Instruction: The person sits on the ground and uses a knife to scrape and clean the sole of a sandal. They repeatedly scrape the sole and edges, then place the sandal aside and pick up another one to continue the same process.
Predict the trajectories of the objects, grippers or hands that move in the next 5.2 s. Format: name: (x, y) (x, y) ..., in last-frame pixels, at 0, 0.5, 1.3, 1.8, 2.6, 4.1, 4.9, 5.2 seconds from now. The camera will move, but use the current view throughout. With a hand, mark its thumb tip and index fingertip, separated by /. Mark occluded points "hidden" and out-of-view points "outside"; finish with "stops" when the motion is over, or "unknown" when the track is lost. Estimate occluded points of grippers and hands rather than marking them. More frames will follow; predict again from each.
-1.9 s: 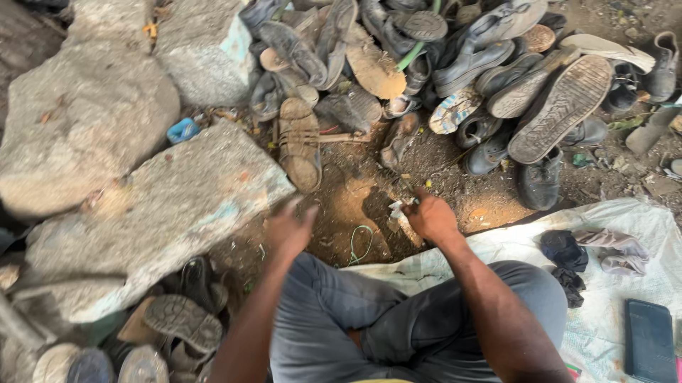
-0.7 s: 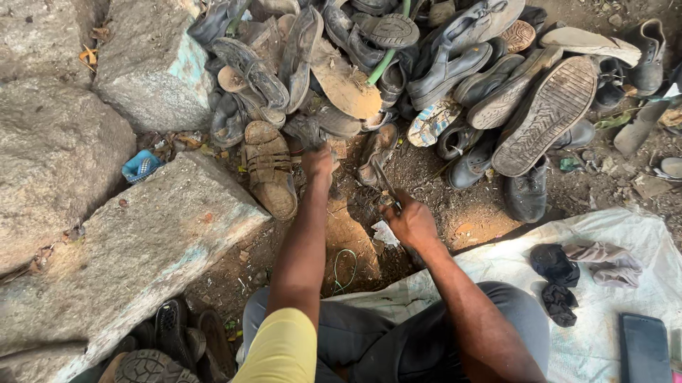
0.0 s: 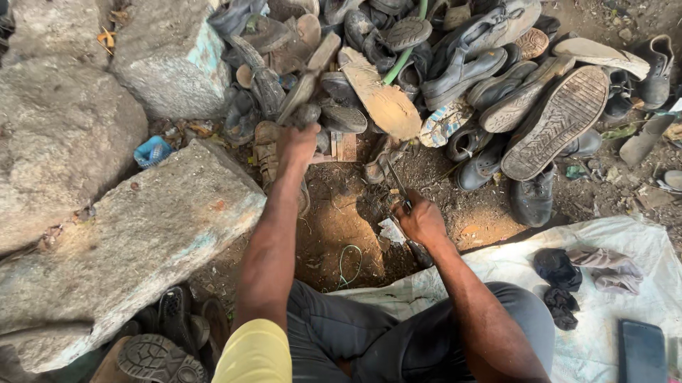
knife: (397, 184) (397, 208) (354, 167) (365, 208) (362, 205) (360, 222) (385, 199) (382, 205)
small worn dark sandal: (309, 122) (316, 182) (321, 161) (321, 160) (318, 163) (328, 166) (344, 216) (352, 215)
left hand: (312, 131)/(312, 143) (331, 215)/(302, 194) (346, 179)/(342, 177) (340, 173)/(339, 171) (337, 172)/(334, 175) (333, 170)/(331, 171) (361, 241)/(351, 238) (352, 240)/(333, 202)
right hand: (393, 205)/(404, 191) (403, 214)/(397, 196) (362, 188)/(361, 169) (376, 237)/(373, 207) (374, 236)/(367, 206) (368, 238)/(366, 217) (388, 224)/(393, 205) (386, 221)/(390, 206)

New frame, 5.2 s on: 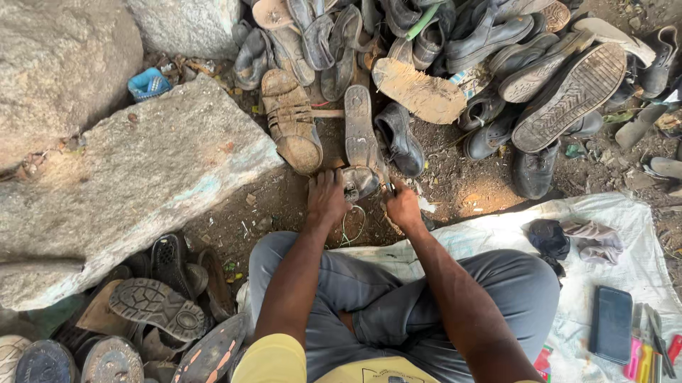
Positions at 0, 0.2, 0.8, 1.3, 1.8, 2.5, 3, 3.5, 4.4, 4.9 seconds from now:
knife: (385, 176) (390, 162) (394, 162) (384, 176) (384, 163) hidden hidden hidden (399, 209) (398, 205)
small worn dark sandal: (353, 184) (358, 190) (357, 166) (343, 200) stops
grey shoe with pale sole: (360, 128) (360, 128) (360, 128) (360, 128) (360, 128) (374, 163) (376, 164) (378, 164) (389, 159) (395, 162)
shallow wooden box: (326, 112) (326, 112) (326, 112) (319, 108) (324, 97) outside (208, 69) (184, 140) outside outside
left hand: (352, 208)/(336, 168) (364, 215)/(337, 187) (362, 184)/(347, 182) (335, 130)/(328, 123) (322, 106)/(321, 95) outside (256, 112)/(226, 74) (202, 198)/(204, 192) outside outside
right hand: (388, 192)/(392, 177) (391, 183)/(397, 168) (392, 179)/(397, 166) (385, 183)/(389, 170) (383, 180)/(390, 166) (389, 181)/(387, 171) (391, 180)/(389, 170) (391, 185)/(388, 181) (397, 185)/(392, 184) (398, 184)/(395, 190)

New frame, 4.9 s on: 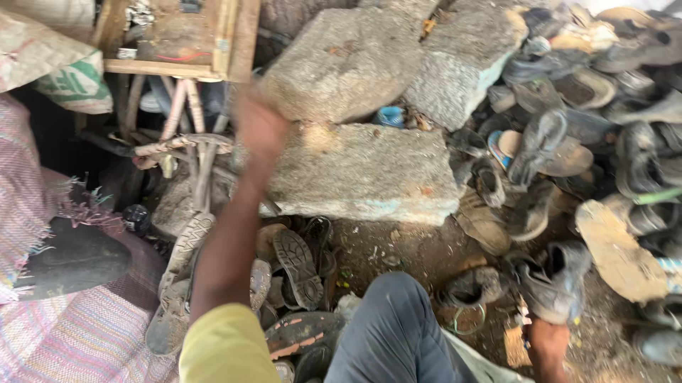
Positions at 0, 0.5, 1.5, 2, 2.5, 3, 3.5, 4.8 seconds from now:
knife: (526, 324) (529, 319) (603, 307) (544, 284) (505, 296) (493, 301) (500, 298) (495, 293)
small worn dark sandal: (472, 288) (480, 268) (485, 269) (488, 265) stops
grey shoe with pale sole: (541, 285) (521, 267) (536, 268) (555, 181) stops
left hand: (276, 114)/(264, 99) (480, 278)/(481, 248) (472, 282)/(477, 259) (476, 277)/(479, 251) (484, 276)/(482, 253) (493, 280)/(481, 251) (487, 267)/(482, 250) (494, 264)/(481, 252)
right hand: (538, 306)/(529, 309) (536, 304)/(559, 283) (568, 297)/(567, 301) (537, 299)/(539, 296) (505, 312)/(509, 310) (494, 312)/(499, 312) (499, 310)/(502, 310) (504, 314)/(503, 316)

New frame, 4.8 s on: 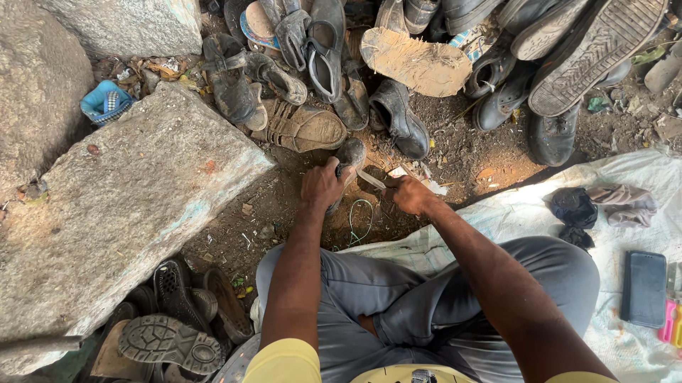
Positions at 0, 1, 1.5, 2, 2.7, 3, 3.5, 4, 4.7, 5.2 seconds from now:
knife: (373, 181) (353, 194) (352, 208) (349, 215) (354, 229) (362, 216) (373, 213) (385, 210) (381, 211) (376, 212)
small worn dark sandal: (346, 162) (347, 161) (349, 162) (349, 162) (348, 164) (349, 156) (354, 169) (357, 158) stops
left hand: (349, 169)/(334, 164) (352, 167)/(338, 161) (353, 167)/(337, 161) (355, 167)/(339, 163) (357, 165)/(341, 162) (362, 176)/(344, 162) (377, 189)/(351, 162) (379, 174)/(375, 170) (378, 164)/(375, 164) (377, 163)/(377, 165)
right hand: (391, 192)/(393, 191) (356, 205)/(354, 201) (349, 217)/(349, 208) (350, 225)/(354, 217) (362, 240)/(364, 221) (359, 228)/(364, 220) (391, 223)/(391, 226) (389, 221)/(390, 211) (380, 220)/(386, 208) (377, 225)/(382, 212)

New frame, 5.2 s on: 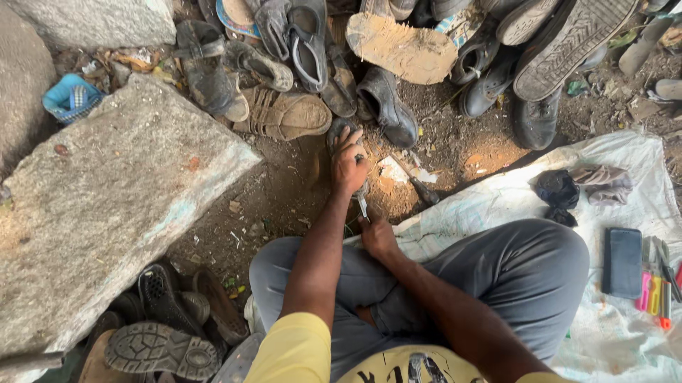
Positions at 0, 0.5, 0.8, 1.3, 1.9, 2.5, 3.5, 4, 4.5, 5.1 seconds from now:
knife: (362, 206) (360, 214) (378, 214) (390, 194) (374, 165) (367, 173) (361, 165) (366, 180) (366, 194) (369, 175)
small worn dark sandal: (343, 147) (347, 147) (339, 167) (336, 175) (310, 185) (313, 187) (313, 187) (315, 185) (316, 186) (343, 186)
left hand: (361, 156)/(361, 158) (363, 157)/(364, 161) (355, 168)/(353, 164) (379, 220)/(369, 186) (354, 166)/(335, 158) (355, 167)/(334, 164) (356, 158)/(336, 157) (357, 157)/(338, 159) (356, 155)/(338, 158) (344, 155)/(334, 163)
right hand: (364, 219)/(367, 205) (361, 226)/(368, 217) (387, 231)/(393, 218) (408, 198)/(397, 193) (385, 181)/(387, 175) (377, 184)/(379, 179) (371, 183)/(372, 184) (372, 189)/(371, 187) (371, 207)/(375, 202) (373, 184)/(375, 181)

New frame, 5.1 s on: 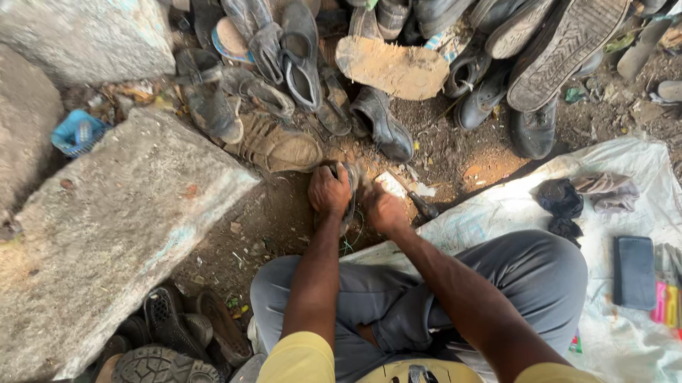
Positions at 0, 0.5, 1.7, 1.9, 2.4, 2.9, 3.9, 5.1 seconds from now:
knife: (365, 183) (360, 177) (367, 208) (363, 200) (363, 207) (364, 218) (357, 213) (350, 234)
left hand: (340, 164)/(330, 172) (339, 164)/(331, 171) (345, 164)/(337, 169) (347, 164)/(339, 168) (345, 162)/(336, 164) (348, 159)/(338, 164) (344, 172)/(310, 163) (342, 166)/(312, 160)
right hand: (369, 192)/(372, 188) (360, 184)/(363, 177) (366, 214)/(372, 211) (363, 206)/(369, 200) (362, 219)/(366, 206) (366, 228)/(370, 215) (361, 227)/(363, 213) (351, 246)/(355, 228)

